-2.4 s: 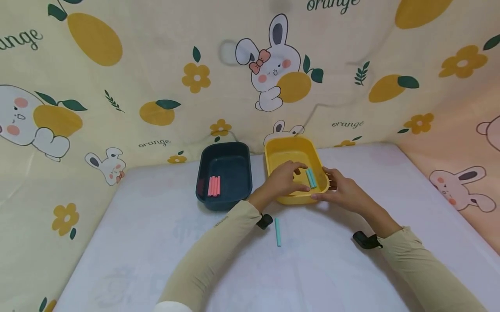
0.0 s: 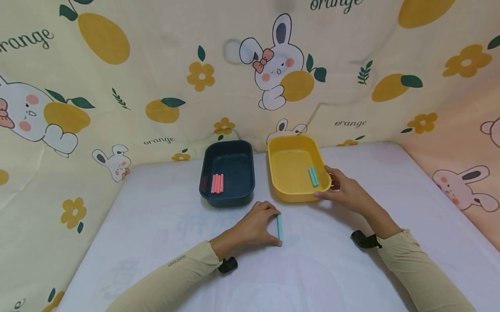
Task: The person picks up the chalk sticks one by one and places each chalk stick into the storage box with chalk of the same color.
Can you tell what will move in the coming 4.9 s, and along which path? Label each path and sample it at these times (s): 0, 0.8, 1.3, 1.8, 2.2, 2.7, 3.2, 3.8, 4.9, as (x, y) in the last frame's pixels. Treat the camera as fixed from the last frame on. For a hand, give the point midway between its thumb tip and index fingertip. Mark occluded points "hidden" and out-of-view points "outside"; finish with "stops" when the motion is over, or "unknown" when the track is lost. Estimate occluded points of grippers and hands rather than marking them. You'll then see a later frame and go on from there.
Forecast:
teal chalk stick: (280, 228) (278, 221) (280, 213) (283, 192) (281, 179) (276, 171) (286, 165) (304, 167) (309, 176)
left hand: (286, 228) (285, 220) (286, 212) (288, 192) (286, 180) (281, 171) (291, 165) (309, 168) (316, 175)

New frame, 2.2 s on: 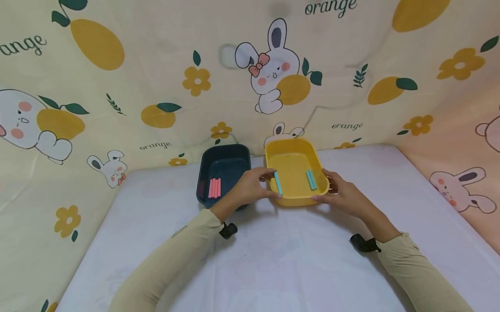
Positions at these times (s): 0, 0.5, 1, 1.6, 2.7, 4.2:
teal chalk stick: (278, 183) (274, 174) (283, 169) (302, 170) (307, 179) (306, 180)
left hand: (284, 183) (279, 174) (289, 169) (307, 171) (314, 177) (303, 172)

